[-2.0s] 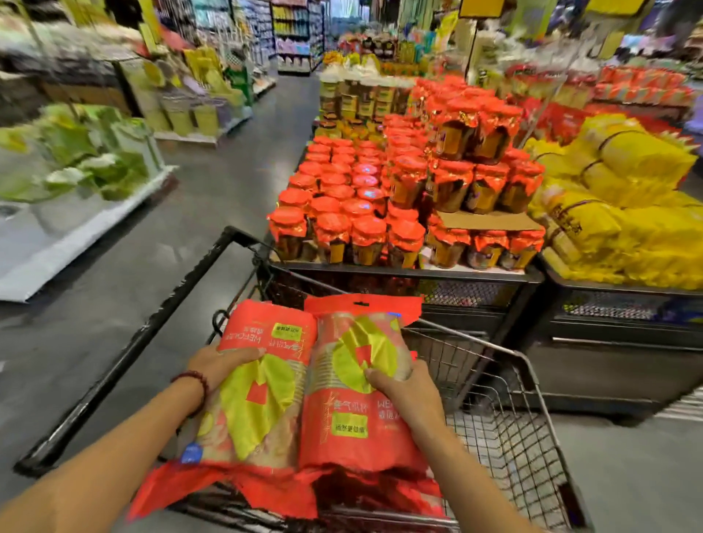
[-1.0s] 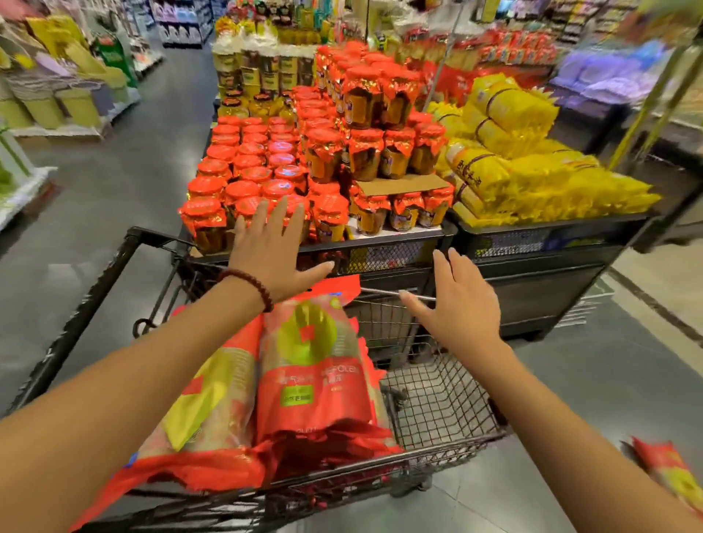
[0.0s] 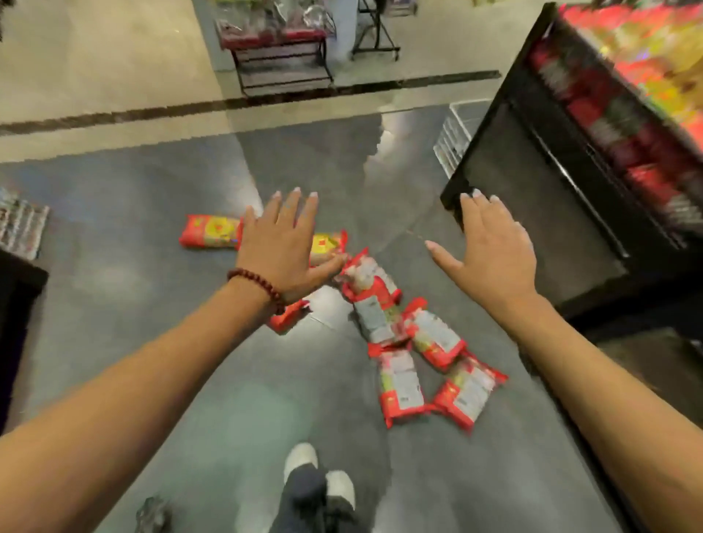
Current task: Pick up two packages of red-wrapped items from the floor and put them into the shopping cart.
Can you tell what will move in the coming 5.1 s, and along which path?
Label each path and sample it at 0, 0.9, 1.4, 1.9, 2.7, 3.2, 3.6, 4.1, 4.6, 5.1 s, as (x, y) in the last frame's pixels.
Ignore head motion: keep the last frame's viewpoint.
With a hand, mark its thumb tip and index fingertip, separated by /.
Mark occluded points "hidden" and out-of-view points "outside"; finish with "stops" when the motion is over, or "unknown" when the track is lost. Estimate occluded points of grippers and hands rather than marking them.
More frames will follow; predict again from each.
red pack of paper cups: (400, 385) (400, 385) (404, 380) (396, 390) outside hidden hidden outside outside outside
red pack of paper cups: (469, 392) (469, 392) (470, 391) (460, 389) outside hidden outside outside outside outside
left hand: (350, 256)/(312, 191) (443, 372)/(427, 344) (405, 382)/(397, 383) (399, 390)/(374, 386) outside unknown
right hand: (428, 241)/(467, 197) (475, 375)/(492, 362) (466, 394)/(470, 394) (461, 395)/(473, 384) outside/(79, 427) unknown

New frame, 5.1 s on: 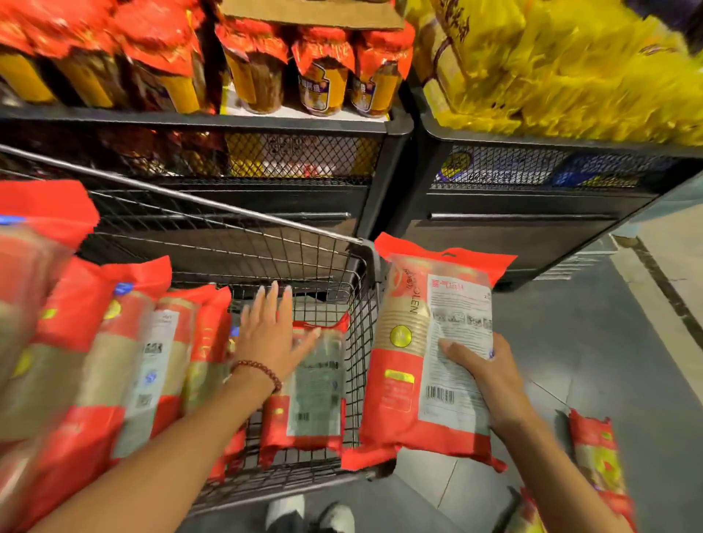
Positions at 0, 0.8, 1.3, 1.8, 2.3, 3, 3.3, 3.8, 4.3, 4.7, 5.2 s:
red pack of paper cups: (431, 352) (302, 389) (337, 405) hidden hidden hidden hidden hidden hidden hidden hidden
red pack of paper cups: outside outside outside outside outside outside outside outside outside outside (283, 383)
red pack of paper cups: outside outside outside outside outside outside outside outside outside outside (468, 390)
left hand: (318, 324)/(286, 280) (252, 278)/(221, 231) (437, 259)/(430, 182) outside outside outside outside outside outside outside (294, 352)/(285, 333)
right hand: (442, 347)/(437, 333) (317, 393)/(324, 383) (513, 304)/(545, 270) outside outside outside outside outside outside outside (475, 392)/(491, 369)

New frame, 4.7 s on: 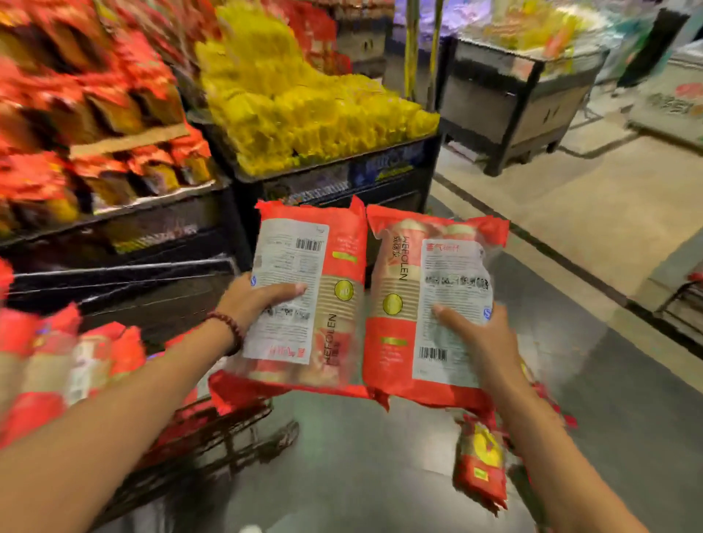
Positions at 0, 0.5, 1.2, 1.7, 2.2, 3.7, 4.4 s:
red pack of paper cups: (302, 297) (137, 310) (186, 343) (144, 359) hidden hidden hidden
red pack of paper cups: (431, 308) (251, 285) (279, 276) (193, 315) (179, 343) hidden hidden
left hand: (304, 295)/(305, 281) (154, 308)/(151, 305) (194, 336)/(174, 346) (124, 260)/(93, 232) (122, 265)/(101, 227) (504, 476)/(507, 448) (574, 494)/(576, 465)
right hand: (431, 310)/(451, 300) (245, 280)/(278, 279) (285, 277)/(287, 271) (182, 305)/(222, 306) (204, 304)/(237, 292) outside outside

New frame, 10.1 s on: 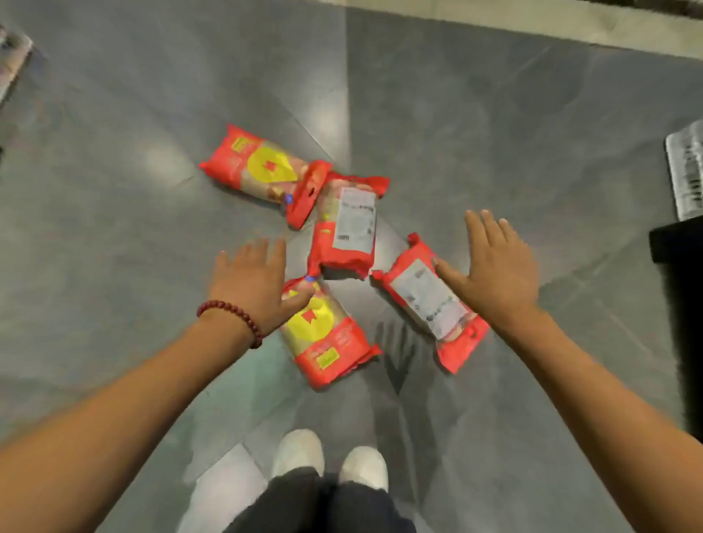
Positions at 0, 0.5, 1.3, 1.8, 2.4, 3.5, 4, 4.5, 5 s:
red pack of paper cups: (321, 333) (321, 326) outside hidden hidden hidden hidden hidden hidden
red pack of paper cups: (431, 300) (422, 310) (87, 288) hidden hidden hidden hidden hidden hidden
left hand: (315, 288)/(275, 246) (327, 317)/(296, 331) unknown
right hand: (432, 257)/(471, 217) (412, 304)/(431, 306) (119, 267)/(140, 178) unknown

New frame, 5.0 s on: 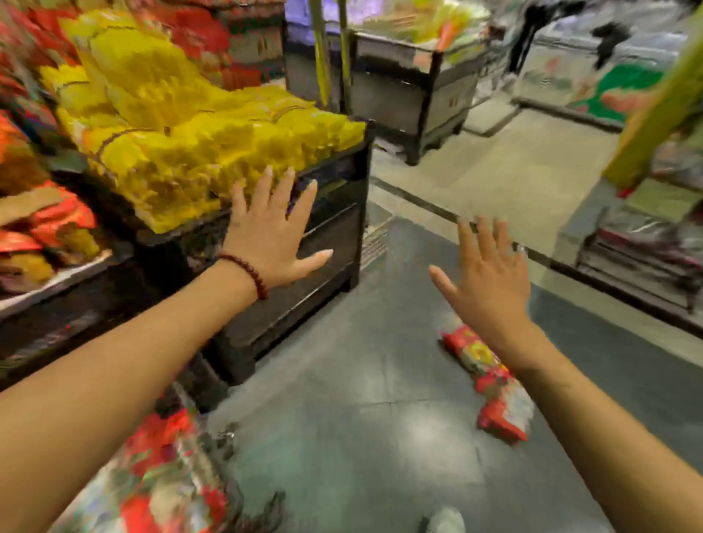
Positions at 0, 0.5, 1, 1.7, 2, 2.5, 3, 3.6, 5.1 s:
red pack of paper cups: (475, 354) (475, 354) (475, 354) (466, 359) (460, 334) (373, 271) (13, 373) outside outside
red pack of paper cups: (507, 409) (507, 409) (507, 409) (503, 395) (503, 353) (446, 259) (195, 288) (45, 418) outside
left hand: (333, 250)/(309, 180) (522, 290)/(521, 256) (491, 350)/(501, 335) (474, 355)/(456, 352) (462, 327)/(451, 329) (367, 249)/(343, 271) outside outside outside
right hand: (430, 265)/(463, 217) (577, 305)/(604, 288) (525, 387)/(546, 385) (499, 392)/(507, 401) (501, 352)/(510, 358) (442, 260)/(448, 252) (189, 291)/(202, 272) (8, 424)/(89, 372) outside/(40, 384)

